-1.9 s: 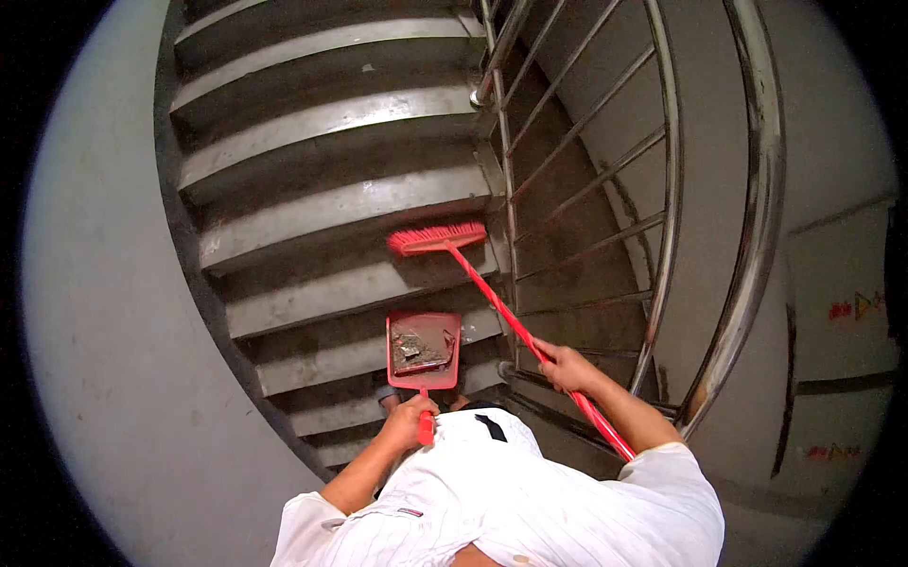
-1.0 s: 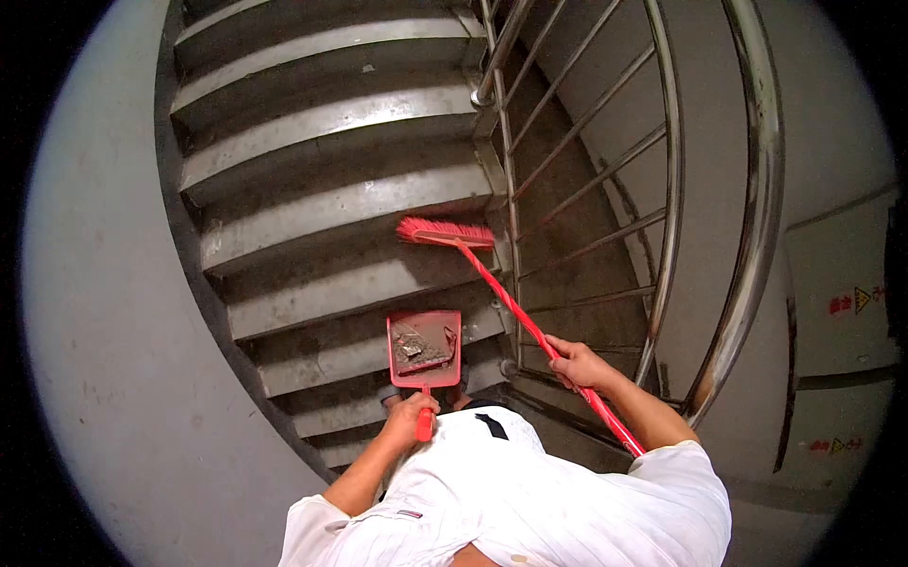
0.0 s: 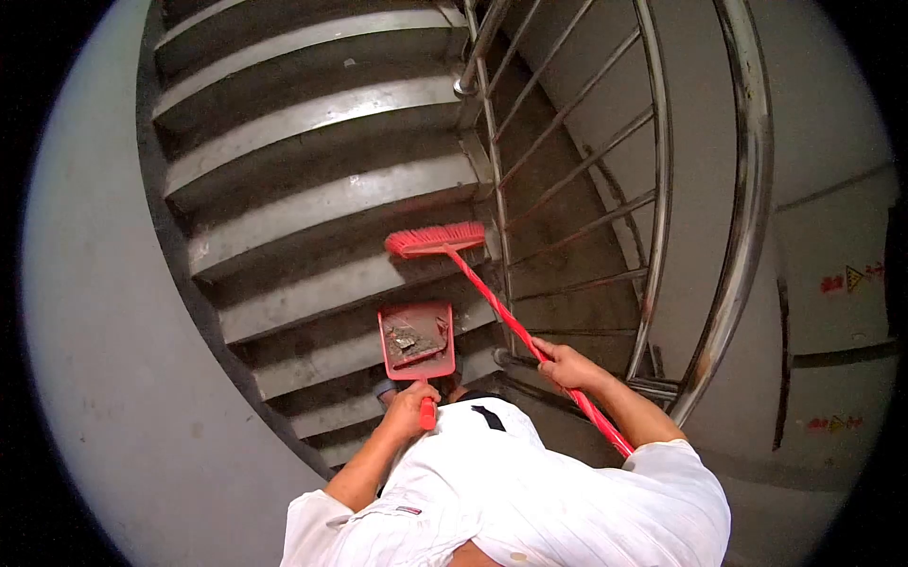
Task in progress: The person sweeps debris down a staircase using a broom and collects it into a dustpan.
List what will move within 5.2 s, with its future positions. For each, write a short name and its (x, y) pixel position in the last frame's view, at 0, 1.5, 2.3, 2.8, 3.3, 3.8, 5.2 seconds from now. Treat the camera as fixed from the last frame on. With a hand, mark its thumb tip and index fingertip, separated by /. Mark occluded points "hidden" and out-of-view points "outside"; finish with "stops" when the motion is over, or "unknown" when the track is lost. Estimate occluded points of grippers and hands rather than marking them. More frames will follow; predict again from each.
red broom: (502, 310) (501, 338) (521, 271) (541, 281) (502, 266) (487, 242) (366, 268)
red long-handled dustpan: (417, 344) (453, 313) (452, 254) (409, 265) (385, 333) (385, 372) (393, 426)
left hand: (434, 409)/(435, 398) (483, 378)/(492, 370) (424, 346)/(428, 342) (389, 357)/(394, 353) (393, 416)/(393, 410) (410, 433)/(408, 428) (436, 449)/(431, 448)
right hand: (541, 368)/(531, 336) (550, 414)/(542, 381) (542, 377)/(551, 344) (546, 376)/(552, 346) (555, 373)/(557, 338) (535, 313)/(527, 288) (419, 231)/(390, 236)

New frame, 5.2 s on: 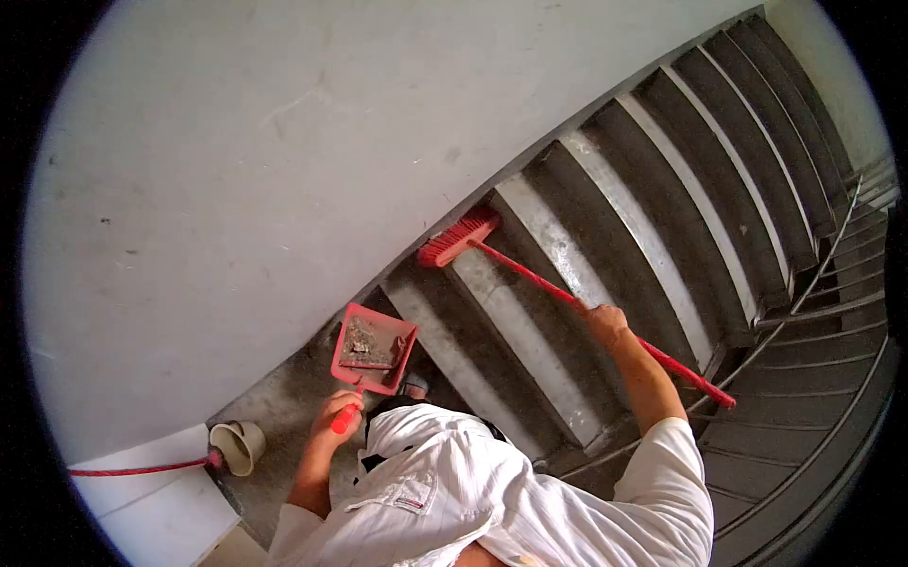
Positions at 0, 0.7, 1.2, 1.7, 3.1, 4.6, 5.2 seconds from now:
red broom: (536, 279) (529, 288) (557, 333) (560, 378) (582, 417) (601, 403) (605, 400)
red long-handled dustpan: (373, 352) (381, 330) (404, 325) (412, 314) (492, 345) stops
left hand: (358, 412)/(360, 406) (350, 392)/(354, 385) (363, 378)/(368, 375) (363, 357)/(369, 355) (435, 365)/(444, 364) (436, 375)/(443, 373) (437, 375)/(446, 374)
right hand: (592, 319)/(576, 294) (571, 333)/(563, 307) (586, 397)/(585, 364) (574, 441)/(578, 419) (567, 467)/(576, 455) (593, 452)/(602, 433) (598, 448)/(605, 434)

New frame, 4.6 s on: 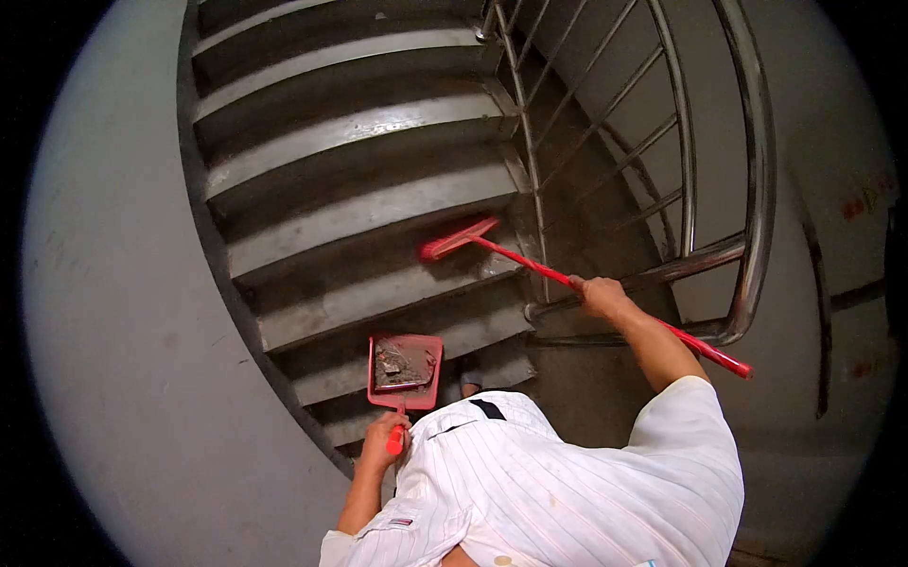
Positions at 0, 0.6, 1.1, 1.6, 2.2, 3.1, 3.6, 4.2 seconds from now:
red broom: (536, 266) (535, 262) (539, 268) (534, 289) (533, 315) (524, 336) (501, 303) (539, 338)
red long-handled dustpan: (404, 374) (405, 373) (407, 374) (396, 370) (435, 357) (469, 332) (475, 332) (473, 339)
left hand: (406, 433)/(407, 426) (408, 429)/(410, 422) (413, 431)/(414, 423) (410, 426)/(412, 418) (449, 411)/(449, 405) (508, 384)/(510, 373) (523, 373)/(526, 361) (529, 379)/(531, 368)
right hand: (586, 302)/(573, 279) (582, 297)/(575, 278) (585, 304)/(581, 286) (580, 355)/(583, 338) (570, 388)/(574, 371) (583, 397)/(583, 374) (577, 359)/(562, 330) (620, 403)/(604, 375)

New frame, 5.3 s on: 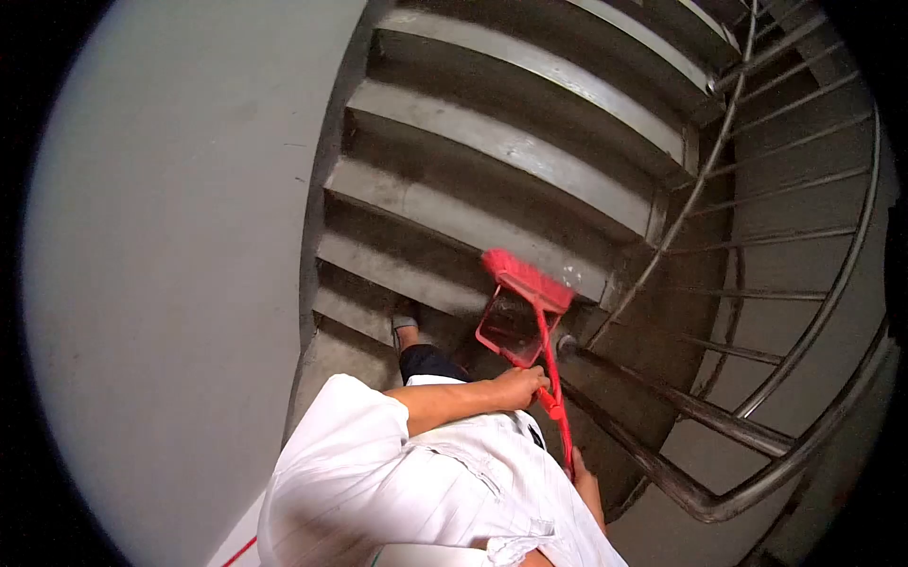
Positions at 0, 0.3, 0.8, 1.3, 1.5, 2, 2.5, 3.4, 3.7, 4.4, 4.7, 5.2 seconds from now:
red broom: (549, 360) (522, 286) (438, 231) (563, 320) (578, 354) (624, 303) (580, 315) (475, 325) (446, 314) (387, 282) (413, 317) (430, 346)
red long-handled dustpan: (514, 327) (507, 321) (441, 311) (447, 306) (469, 311) (514, 297) (534, 279) (418, 315) (401, 352) (344, 373) (340, 384) (311, 381)
left hand: (533, 398)/(542, 392) (522, 398)/(530, 389) (449, 384)/(453, 377) (443, 378)/(450, 371) (454, 376)/(458, 370) (494, 364)/(501, 356) (520, 343)/(526, 338) (408, 408)/(407, 399) (406, 438)/(409, 431) (364, 446)/(361, 442) (371, 485)/(368, 478) (353, 491)/(351, 489)
right hand: (563, 474)/(577, 447) (582, 407)/(580, 370) (478, 271)/(459, 239) (588, 414)/(590, 383) (589, 445)/(597, 419) (629, 367)/(635, 349) (576, 399)/(589, 376) (522, 431)/(530, 406) (534, 387)/(526, 361) (438, 295)/(426, 282) (467, 347)/(458, 329) (470, 371)/(462, 351)

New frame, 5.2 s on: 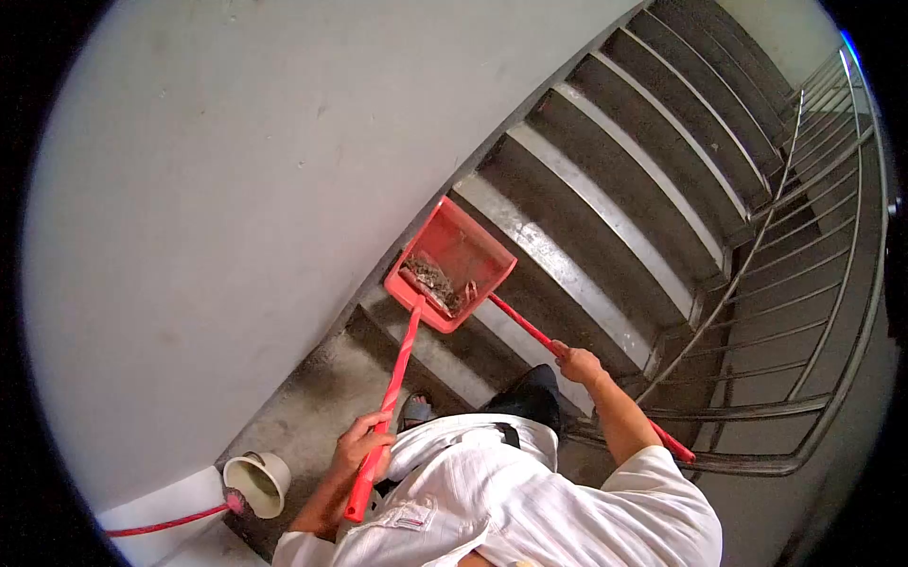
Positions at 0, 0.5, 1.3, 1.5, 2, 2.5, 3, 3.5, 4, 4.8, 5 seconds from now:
red broom: (526, 326) (528, 297) (584, 343) (589, 349) (628, 391) (629, 414) (635, 405) (635, 392) (636, 390) (631, 390) (627, 391)
red long-handled dustpan: (447, 268) (429, 314) (470, 323) (488, 324) (528, 354) (563, 369) (549, 368) (540, 368) (544, 372) (559, 380) (556, 379)
left hand: (390, 446)/(396, 438) (374, 443)/(378, 436) (410, 390)/(417, 387) (425, 385)/(431, 382) (466, 406)/(473, 404) (509, 422)/(513, 417) (499, 417)/(503, 413) (485, 420)/(493, 416) (490, 424)/(498, 419) (504, 424)/(511, 419) (501, 420)/(510, 418)
right hand: (560, 362)/(555, 342) (564, 341)/(560, 322) (609, 397)/(608, 379) (608, 392)/(607, 376) (638, 443)/(640, 427) (633, 464)/(635, 451) (638, 450)/(640, 438) (645, 434)/(645, 423) (642, 434)/(643, 421) (626, 426)/(627, 416) (625, 434)/(630, 420)

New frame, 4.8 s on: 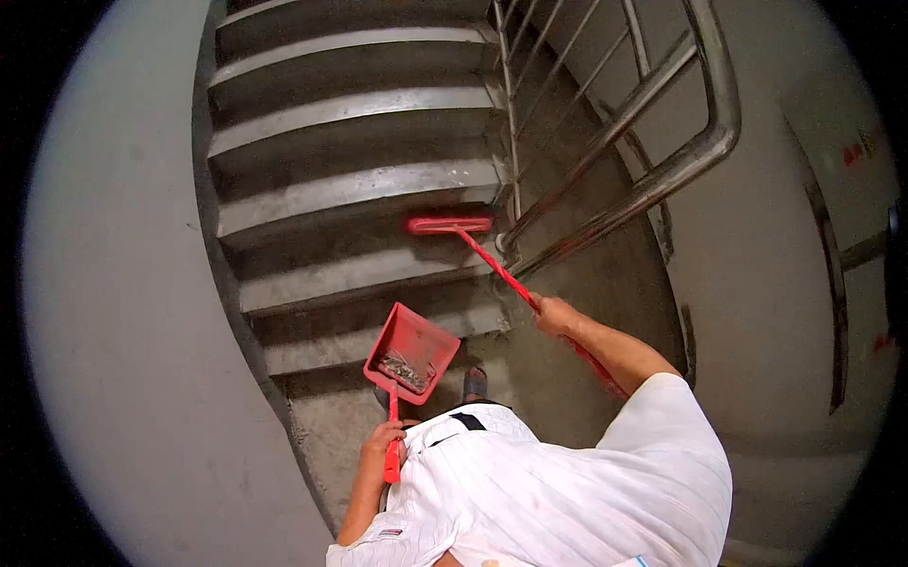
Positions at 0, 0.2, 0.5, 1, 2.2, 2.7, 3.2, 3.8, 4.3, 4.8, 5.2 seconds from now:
red broom: (505, 275) (506, 277) (513, 272) (493, 305) (544, 285) (542, 297) (506, 292) (479, 298) (480, 367) (476, 306) (479, 367)
red long-handled dustpan: (411, 356) (406, 360) (413, 351) (411, 364) (465, 352) (478, 342) (460, 337) (431, 330) (427, 341) stops
left hand: (404, 445)/(403, 437) (395, 447)/(399, 440) (403, 440)/(407, 432) (397, 450)/(398, 444) (428, 431)/(429, 424) (453, 410)/(454, 404) (477, 399)/(476, 392) (494, 382)/(492, 374) (490, 388)/(490, 378) (488, 391)/(487, 383) (484, 396)/(482, 389)
right hand: (536, 316)/(531, 299) (547, 319)/(540, 297) (547, 315)/(538, 295) (541, 356)/(529, 325) (563, 331)/(551, 308) (559, 343)/(550, 321) (525, 332)/(520, 311) (497, 329)/(497, 303) (526, 412)/(518, 385) (500, 347)/(497, 322) (524, 420)/(518, 385)

